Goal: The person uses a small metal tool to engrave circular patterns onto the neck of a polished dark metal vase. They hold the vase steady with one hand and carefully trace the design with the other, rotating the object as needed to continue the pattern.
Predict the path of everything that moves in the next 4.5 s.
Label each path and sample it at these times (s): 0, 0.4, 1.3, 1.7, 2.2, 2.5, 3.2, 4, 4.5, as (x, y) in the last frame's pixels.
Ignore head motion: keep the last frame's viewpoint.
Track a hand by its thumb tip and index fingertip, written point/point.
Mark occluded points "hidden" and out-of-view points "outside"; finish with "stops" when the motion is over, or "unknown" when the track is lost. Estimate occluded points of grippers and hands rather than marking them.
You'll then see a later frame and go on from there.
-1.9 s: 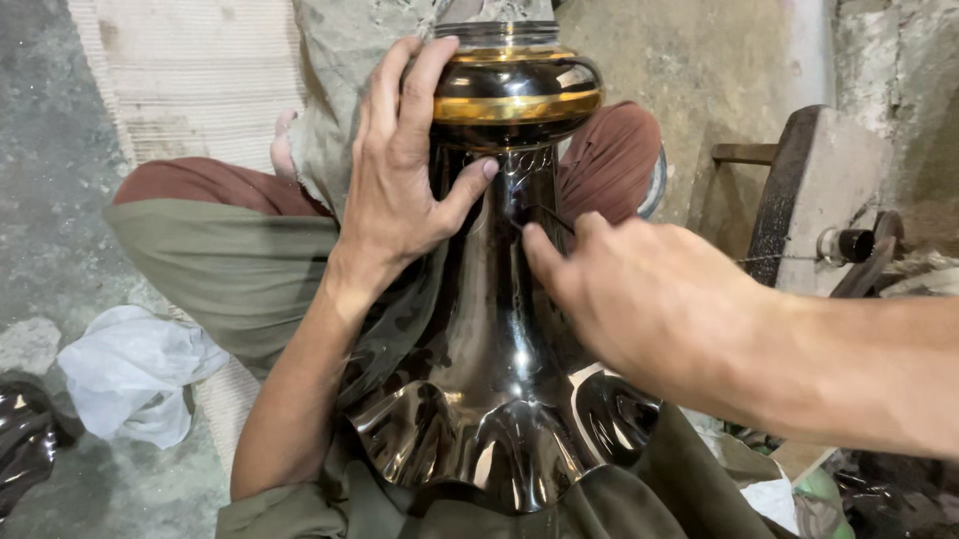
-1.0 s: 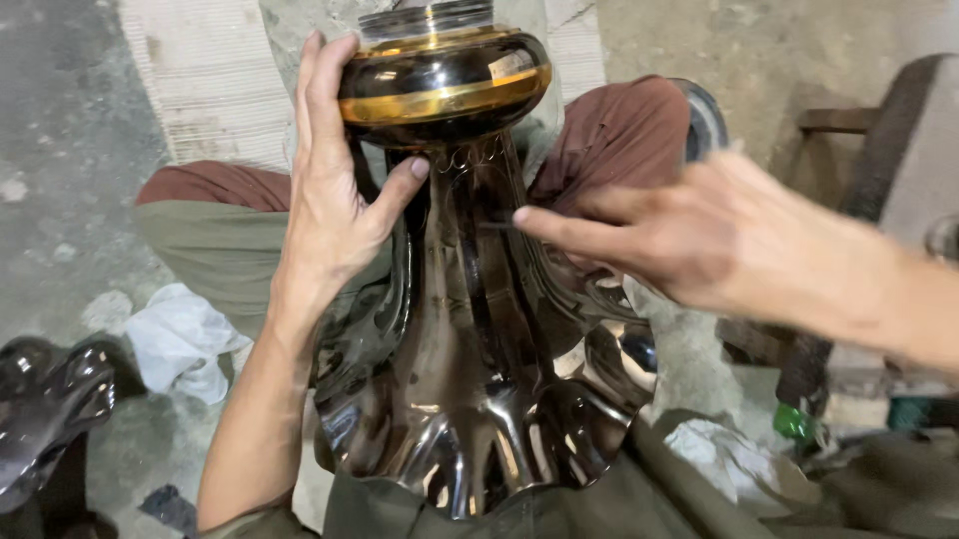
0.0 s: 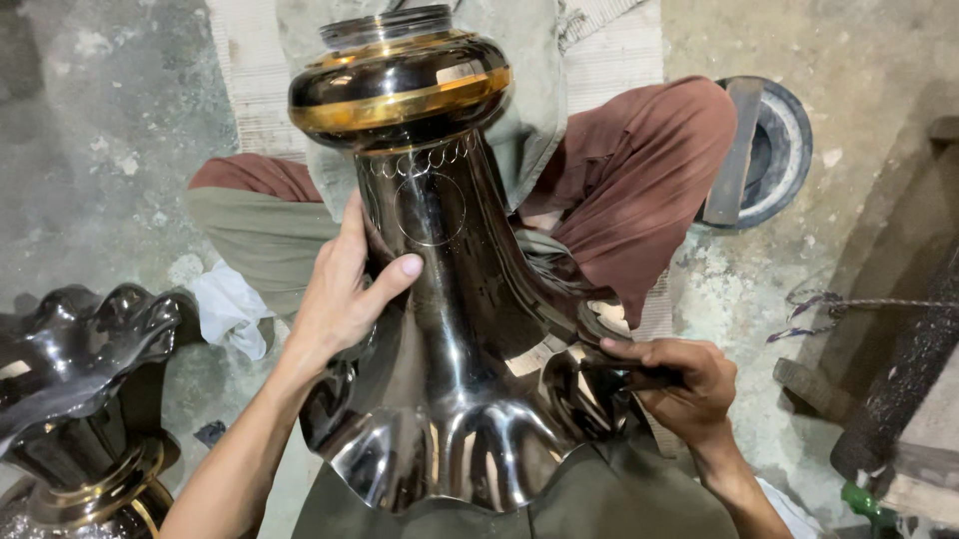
dark polished metal vase with gold band: (445, 277) (448, 267) (456, 271) (457, 271) (456, 272) (455, 274) (454, 275) (459, 272) (463, 270)
small dark metal divider compass: (647, 376) (645, 458) (566, 292) (555, 286) (545, 281) (501, 276) (550, 299) (505, 260) (531, 264)
left hand: (415, 257)/(364, 174) (404, 221)/(387, 164) (492, 330)/(503, 273) (495, 329)/(509, 269) (497, 330)/(509, 271) (452, 324)/(462, 299) (442, 317)/(440, 276) (488, 330)/(470, 297) (507, 344)/(511, 280)
right hand: (625, 363)/(651, 353) (623, 421)/(636, 410) (574, 322)/(559, 262) (567, 317)/(545, 257) (566, 313)/(544, 251) (569, 306)/(523, 275) (583, 341)/(542, 313) (595, 291)/(524, 240) (588, 289)/(533, 225)

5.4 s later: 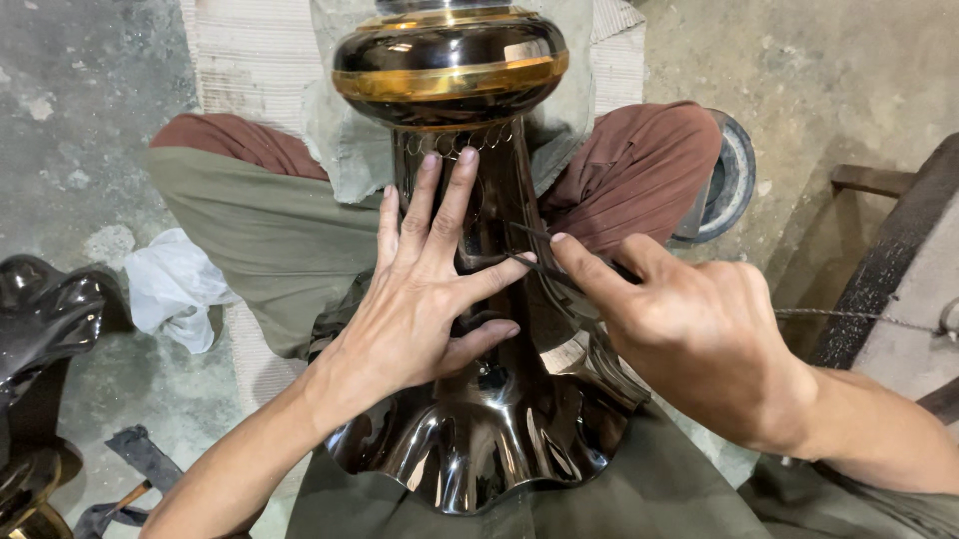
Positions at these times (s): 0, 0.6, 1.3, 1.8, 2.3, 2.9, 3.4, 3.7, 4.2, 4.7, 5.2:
dark polished metal vase with gold band: (472, 262) (474, 261) (473, 261) (473, 261) (474, 262) (484, 263) stops
small dark metal divider compass: (566, 264) (569, 264) (567, 265) (552, 255) (527, 250) (586, 265) (615, 315) (586, 293) (536, 258) (573, 294) (587, 271)
left hand: (510, 336)/(524, 270) (510, 335)/(524, 271) (511, 335)/(526, 272) (507, 337)/(526, 267) (509, 335)/(526, 263) (538, 325)/(522, 239) (569, 319)/(559, 233) (562, 262)/(552, 260) (502, 308)/(413, 142) (505, 306)/(409, 139) (494, 304)/(400, 144)
right hand: (638, 276)/(566, 224) (626, 287)/(567, 236) (634, 287)/(568, 236) (601, 284)/(543, 244) (590, 245)/(551, 222) (609, 294)/(582, 226) (580, 264)/(615, 321) (571, 256)/(573, 234) (575, 285)/(560, 246) (682, 355)/(576, 306) (657, 292)/(570, 289)

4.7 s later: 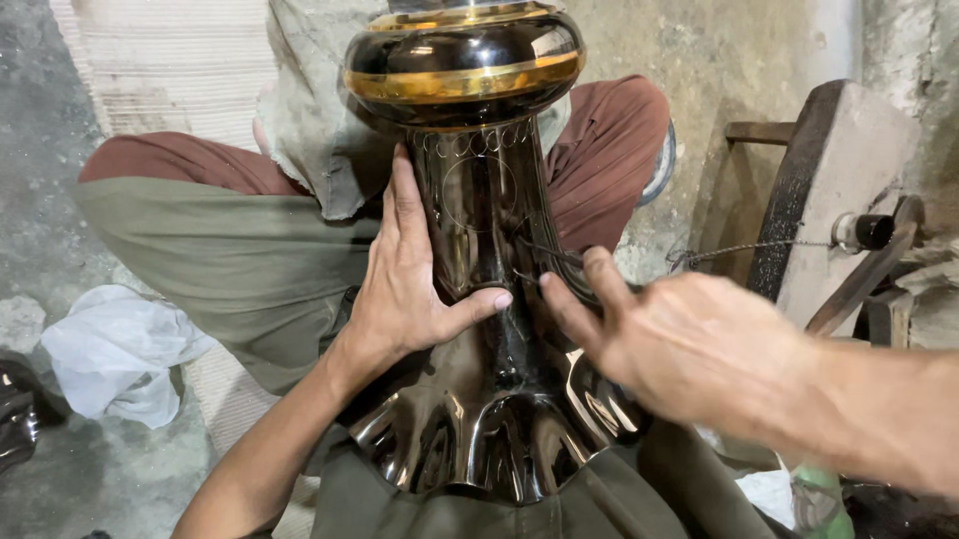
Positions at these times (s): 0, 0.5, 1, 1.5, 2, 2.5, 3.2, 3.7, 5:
dark polished metal vase with gold band: (489, 258) (485, 258) (473, 258) (448, 260) (445, 249) (446, 247) (465, 256) stops
small dark metal divider compass: (566, 273) (578, 248) (614, 278) (636, 297) (677, 344) (648, 347) (599, 352) (586, 237) (572, 227)
left hand: (507, 298)/(382, 148) (492, 298)/(373, 153) (455, 296)/(345, 170) (316, 406)/(336, 341) (317, 294)/(320, 259) (376, 245)/(377, 220) (505, 333)/(466, 263) (493, 299)/(512, 234) (499, 302)/(515, 239)
right hand: (680, 306)/(569, 284) (647, 255)/(563, 269) (639, 214)/(587, 192) (613, 309)/(635, 299) (616, 349)/(662, 339) (576, 451)/(608, 437) (578, 392)/(549, 325) (580, 263)/(586, 205) (610, 225)/(570, 211)

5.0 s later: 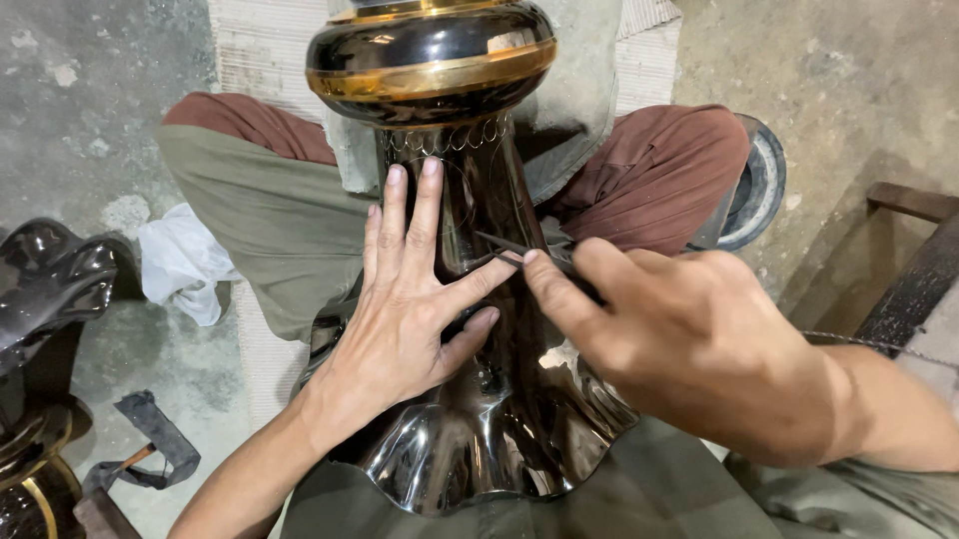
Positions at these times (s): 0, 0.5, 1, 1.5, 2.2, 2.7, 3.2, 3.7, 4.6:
dark polished metal vase with gold band: (462, 258) (464, 259) (461, 260) (460, 258) (460, 258) (461, 259) (460, 258) (472, 258) (481, 259)
small dark metal divider compass: (548, 259) (537, 252) (555, 268) (558, 269) (555, 267) (552, 267) (522, 252) (545, 259) (583, 270)
left hand: (491, 316)/(518, 257) (496, 318)/(527, 255) (493, 319)/(528, 258) (485, 320)/(522, 263) (487, 319)/(524, 263) (491, 318)/(527, 259) (494, 321)/(515, 269) (483, 350)/(501, 282) (512, 342)/(482, 181)
right hand: (598, 268)/(544, 240) (575, 292)/(556, 240) (578, 312)/(568, 255) (575, 308)/(574, 246) (573, 307)/(572, 243) (571, 299)/(566, 241) (586, 292)/(530, 252) (586, 248)/(534, 218) (595, 253)/(653, 302)

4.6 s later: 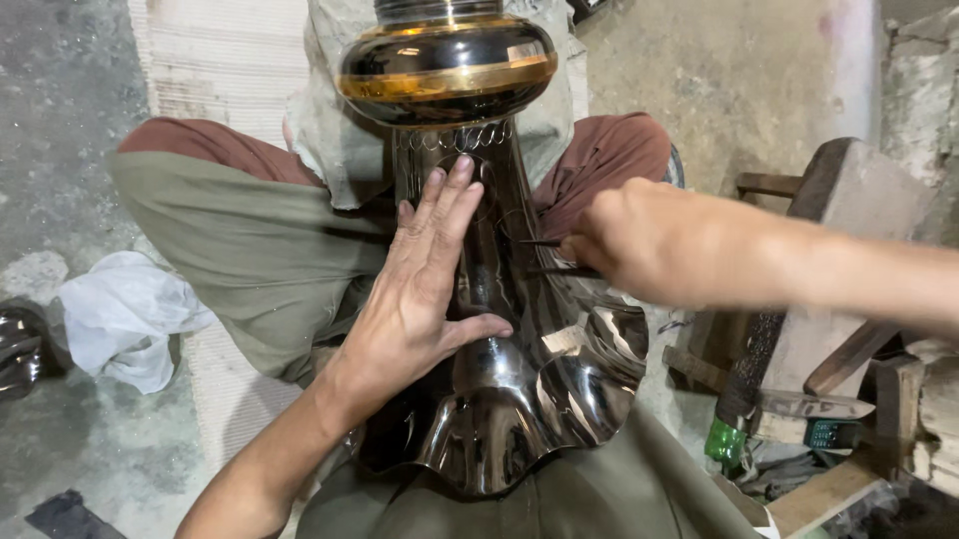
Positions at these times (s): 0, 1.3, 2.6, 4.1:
left hand: (506, 334)/(473, 185) (411, 260)/(393, 175) (383, 276)/(357, 195) (374, 254)/(380, 232)
right hand: (571, 239)/(622, 275) (659, 291)/(548, 262) (582, 249)/(554, 221) (527, 456)/(522, 450)

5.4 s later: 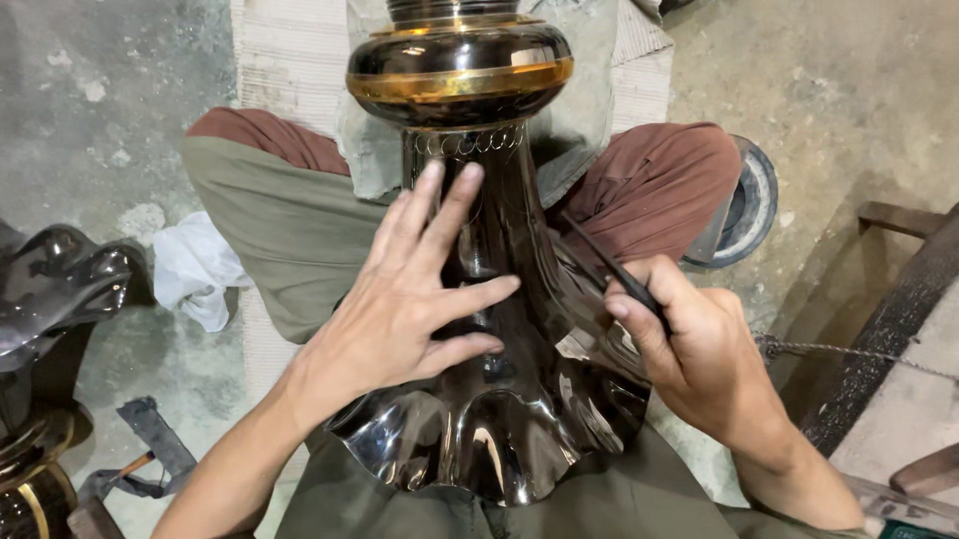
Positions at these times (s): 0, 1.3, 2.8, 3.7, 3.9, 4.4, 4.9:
small dark metal divider compass: (617, 277) (568, 279) (538, 253) (548, 259) (543, 265) (584, 239) (576, 269)
left hand: (500, 350)/(515, 286) (506, 335)/(529, 272) (508, 332)/(526, 275) (509, 333)/(529, 274) (504, 338)/(519, 280) (519, 341)/(539, 270) (528, 341)/(524, 263)
right hand: (609, 304)/(618, 279) (583, 320)/(578, 263) (594, 282)/(552, 232) (593, 291)/(569, 232) (619, 284)/(518, 260) (672, 252)/(571, 225) (645, 284)/(674, 327)

